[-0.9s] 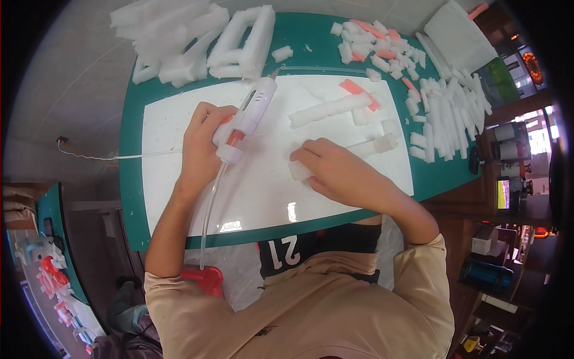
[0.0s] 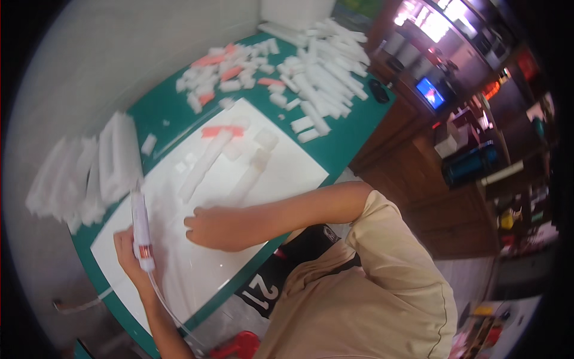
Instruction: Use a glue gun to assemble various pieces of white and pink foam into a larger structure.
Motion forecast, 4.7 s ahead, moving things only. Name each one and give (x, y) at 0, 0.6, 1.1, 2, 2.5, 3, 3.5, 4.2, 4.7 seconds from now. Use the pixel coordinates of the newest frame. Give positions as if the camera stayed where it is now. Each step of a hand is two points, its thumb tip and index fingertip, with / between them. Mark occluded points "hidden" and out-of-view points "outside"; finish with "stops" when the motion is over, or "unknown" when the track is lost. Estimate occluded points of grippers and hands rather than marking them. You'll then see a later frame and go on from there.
white hot glue gun: (141, 224) (138, 220) (138, 226) (150, 223) (144, 217) (143, 220) (151, 223) (155, 226) (157, 226)
long white foam strip: (205, 165) (205, 165) (205, 165) (205, 165) (205, 165) (205, 165) (196, 149) (188, 177) (192, 176)
left hand: (142, 239)/(139, 233) (144, 235)/(139, 225) (144, 239)/(138, 228) (156, 233)/(140, 222) (146, 230)/(134, 219) (146, 233)/(135, 222) (155, 235)/(141, 221) (158, 244)/(144, 230) (157, 243)/(146, 235)
right hand: (212, 239)/(208, 237) (210, 236)/(208, 233) (211, 240)/(209, 237) (219, 233)/(215, 232) (229, 231)/(206, 223) (243, 196)/(214, 181) (222, 148)/(206, 142) (208, 175)/(195, 179) (211, 176)/(198, 179)

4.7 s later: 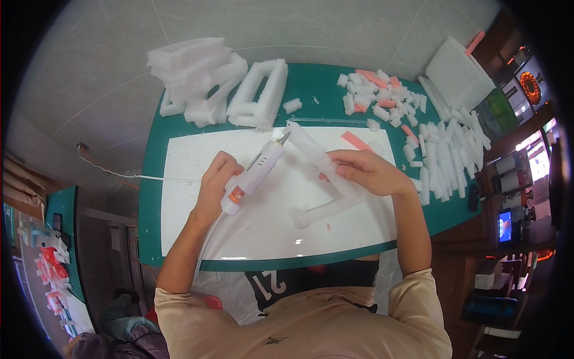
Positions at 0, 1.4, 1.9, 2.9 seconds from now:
white hot glue gun: (255, 172) (269, 196) stops
long white foam strip: (323, 160) (350, 120) (386, 116) (420, 165)
left hand: (242, 185)/(239, 172) (256, 210)/(255, 189) (258, 207)/(257, 180) (257, 202)/(258, 179)
right hand: (338, 171)/(323, 165) (354, 132)/(343, 108) (387, 131)/(378, 102) (411, 183)/(407, 160)

